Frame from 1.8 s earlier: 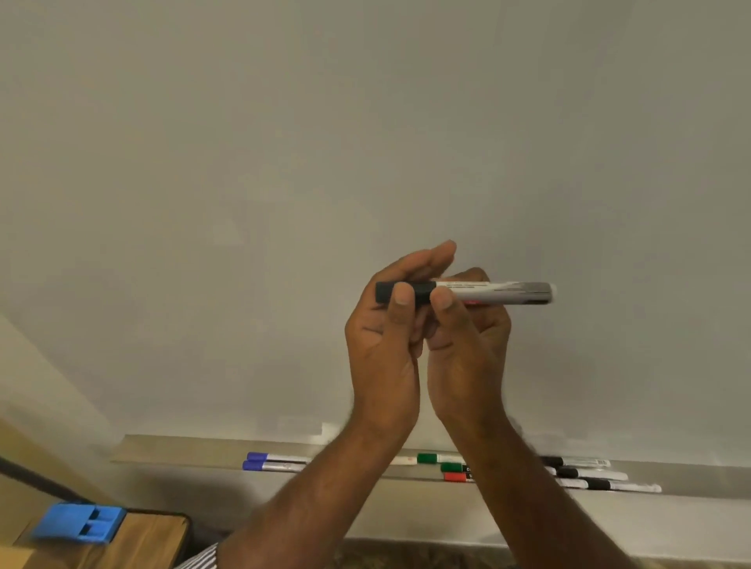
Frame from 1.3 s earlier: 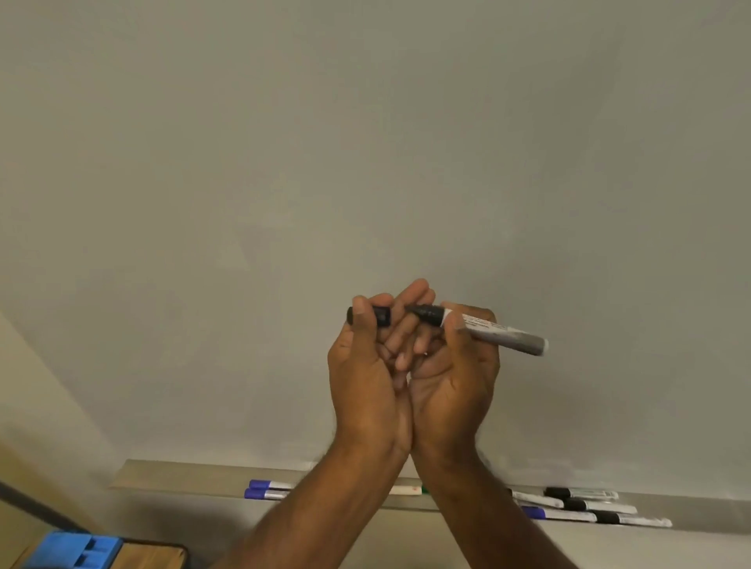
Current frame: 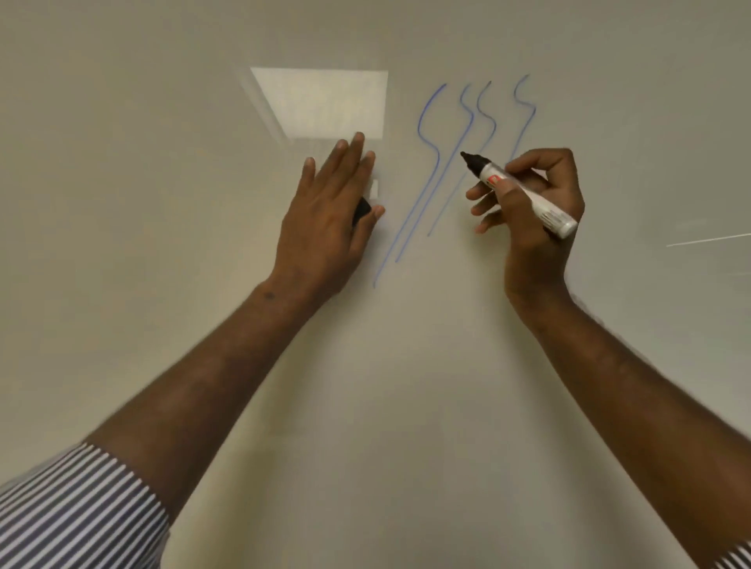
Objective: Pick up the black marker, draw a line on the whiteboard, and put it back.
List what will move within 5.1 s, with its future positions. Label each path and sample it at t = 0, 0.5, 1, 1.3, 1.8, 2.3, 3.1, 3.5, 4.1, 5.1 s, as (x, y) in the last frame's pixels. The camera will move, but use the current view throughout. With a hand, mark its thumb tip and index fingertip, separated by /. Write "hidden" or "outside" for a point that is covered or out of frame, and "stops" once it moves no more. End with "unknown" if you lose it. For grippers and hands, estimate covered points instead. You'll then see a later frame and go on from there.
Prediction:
black marker: (520, 196) (480, 141) (463, 170) (464, 203) (422, 299) (517, 109) (468, 267) (444, 334) (463, 444) (412, 528)
black marker cap: (361, 210) (348, 189) (347, 191) (346, 192) (345, 200) (343, 202) (337, 222) (312, 256) (286, 387) (333, 481)
left hand: (373, 202)/(361, 152) (358, 180)/(349, 129) (357, 183)/(347, 131) (356, 183)/(345, 131) (357, 190)/(344, 136) (353, 194)/(343, 141) (352, 212)/(343, 163) (332, 241)/(339, 222) (276, 350)/(309, 319) (332, 448)/(346, 400)
right hand: (497, 177)/(510, 173) (458, 122)/(468, 134) (442, 161)/(454, 169) (441, 193)/(454, 202) (400, 294)/(404, 294) (500, 94)/(501, 116) (444, 252)/(458, 270) (413, 324)/(423, 326) (461, 439)/(453, 432) (426, 520)/(419, 490)

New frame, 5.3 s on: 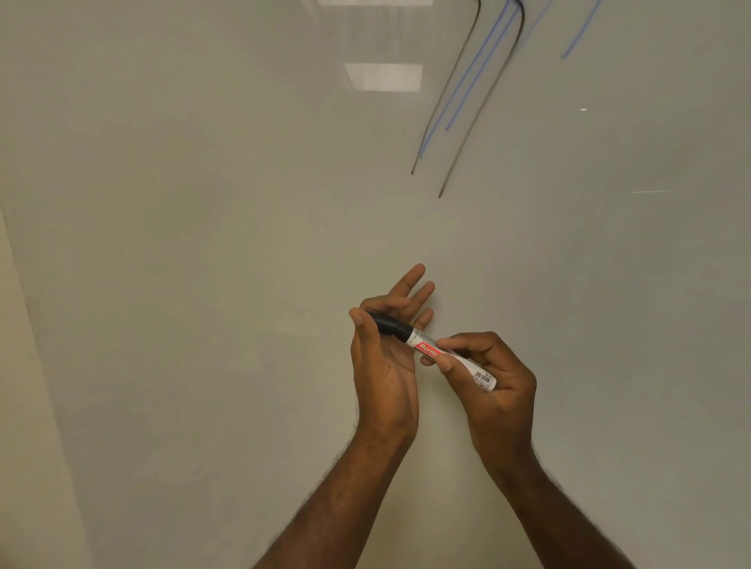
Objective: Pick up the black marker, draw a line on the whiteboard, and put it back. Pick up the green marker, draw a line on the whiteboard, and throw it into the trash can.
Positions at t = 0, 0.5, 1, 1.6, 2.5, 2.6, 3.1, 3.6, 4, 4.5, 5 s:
black marker: (437, 353) (421, 340) (403, 393) (318, 517) outside outside outside outside outside stops
black marker cap: (388, 325) (377, 319) (362, 382) (300, 507) outside outside outside stops
left hand: (378, 296)/(415, 291) (360, 288)/(424, 275) (370, 369)/(378, 367) (310, 514)/(316, 494) outside outside outside outside outside outside outside
right hand: (448, 349)/(448, 329) (430, 336)/(426, 332) (411, 379)/(408, 385) (353, 510)/(335, 505) outside outside outside outside outside outside outside

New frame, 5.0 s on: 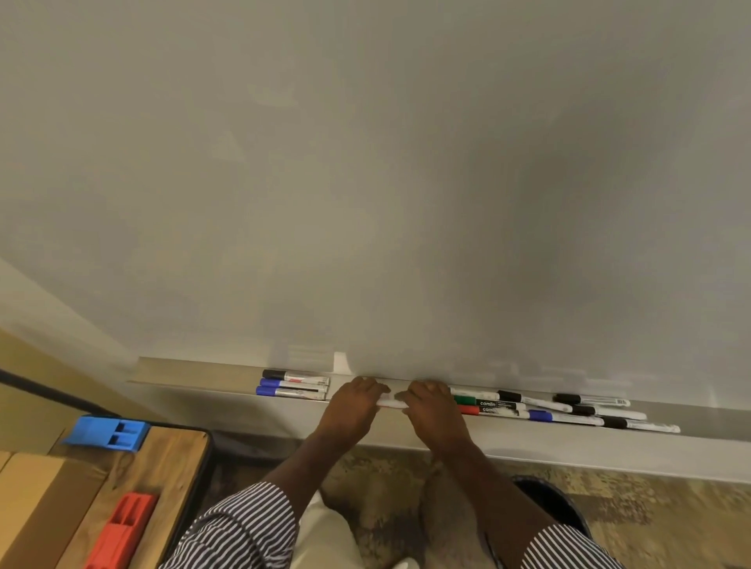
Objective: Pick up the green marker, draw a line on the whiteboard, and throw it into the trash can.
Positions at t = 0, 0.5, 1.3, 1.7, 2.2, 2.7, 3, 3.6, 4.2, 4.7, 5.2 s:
green marker: (392, 402) (415, 351) (539, 119) (562, 158) hidden hidden hidden hidden hidden hidden hidden
green marker cap: hidden (379, 352) (417, 124) (360, 143) outside hidden hidden hidden hidden hidden hidden
left hand: (375, 415)/(385, 395) (400, 352)/(401, 346) (419, 91)/(459, 42) (360, 106)/(410, 97) unknown
right hand: (407, 422)/(399, 403) (439, 347)/(437, 340) (532, 73)/(486, 127) (541, 112)/(507, 138) unknown

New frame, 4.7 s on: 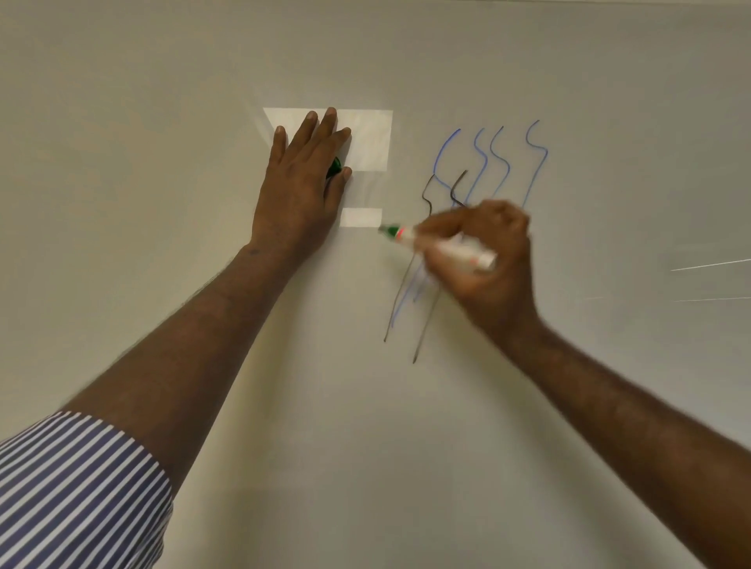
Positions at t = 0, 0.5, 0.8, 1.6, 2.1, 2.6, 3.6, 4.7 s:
green marker: (438, 245) (488, 141) (468, 179) (418, 343) (436, 309) (448, 383) (405, 432) (414, 543)
green marker cap: (334, 167) (334, 168) (334, 167) (328, 185) (296, 236) (291, 374) (346, 464) outside
left hand: (340, 166)/(340, 128) (338, 167)/(340, 127) (340, 167)/(340, 128) (336, 182)/(338, 147) (312, 233)/(321, 209) (280, 363)/(314, 325) (342, 439)/(382, 441) outside
right hand: (424, 234)/(424, 236) (476, 125)/(476, 138) (457, 167)/(459, 175) (407, 338)/(411, 341) (429, 317)/(429, 310) (450, 415)/(453, 397) (405, 479)/(409, 462) outside

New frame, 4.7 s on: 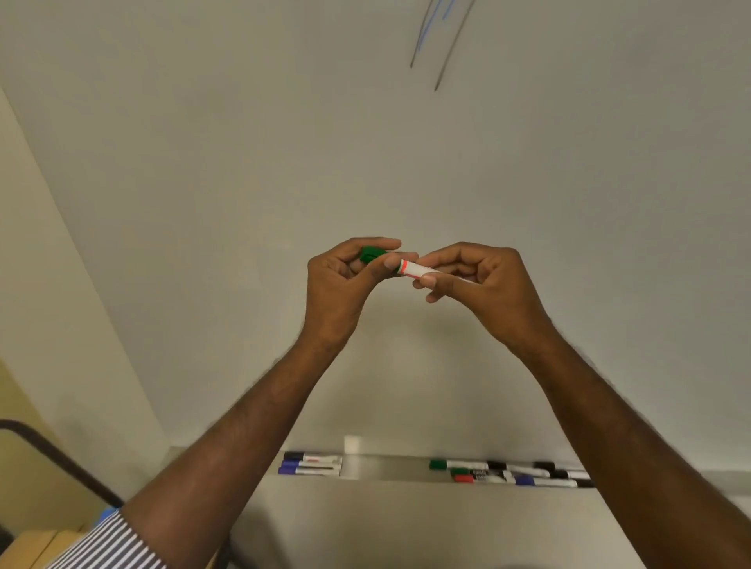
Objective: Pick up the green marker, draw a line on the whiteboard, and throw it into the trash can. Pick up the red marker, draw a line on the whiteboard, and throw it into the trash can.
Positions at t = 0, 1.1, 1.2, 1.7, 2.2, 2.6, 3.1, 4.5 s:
green marker: (417, 270) (579, 440) (588, 470) (639, 565) outside stops
green marker cap: (378, 257) (550, 437) (561, 466) (616, 558) hidden hidden hidden hidden
red marker: (482, 479) (482, 479) (482, 479) (482, 479) (482, 479) (482, 479) (482, 479) (463, 445)
red marker cap: (464, 479) (464, 479) (464, 479) (464, 479) (464, 479) (464, 479) (464, 479) (441, 443)
left hand: (394, 255)/(396, 246) (561, 447)/(559, 432) (576, 474)/(573, 461) (643, 559)/(628, 563) (605, 545)/(589, 514) (509, 505)/(496, 478) (459, 484)/(455, 464) (441, 450)/(439, 440)
right hand: (426, 278)/(422, 263) (587, 449)/(578, 436) (598, 481)/(587, 466) outside/(637, 568) (619, 552)/(605, 523) (519, 504)/(509, 477) (476, 493)/(472, 470) (469, 443)/(468, 438)

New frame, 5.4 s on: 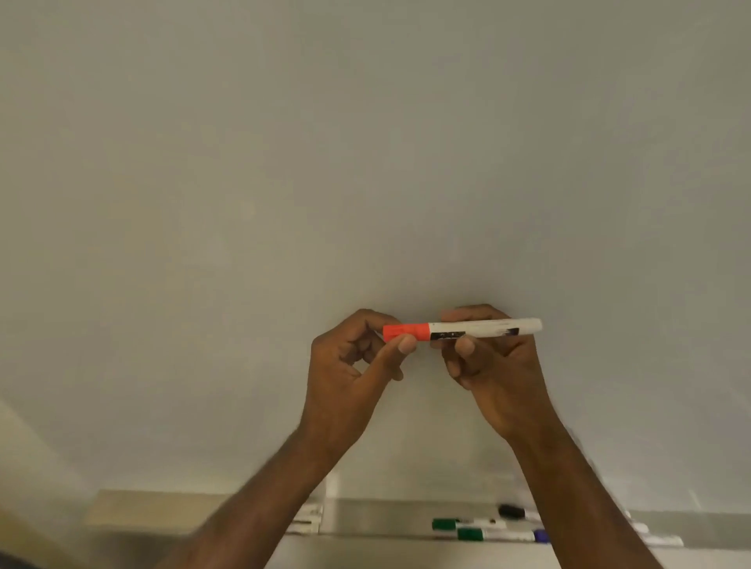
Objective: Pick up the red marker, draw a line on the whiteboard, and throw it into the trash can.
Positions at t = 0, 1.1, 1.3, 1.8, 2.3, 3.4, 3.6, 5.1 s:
red marker: (464, 330) outside outside outside outside hidden hidden hidden
red marker cap: (406, 332) outside outside outside outside outside outside outside
left hand: (408, 333)/(408, 334) outside outside outside unknown
right hand: (466, 334)/(444, 316) outside outside outside unknown

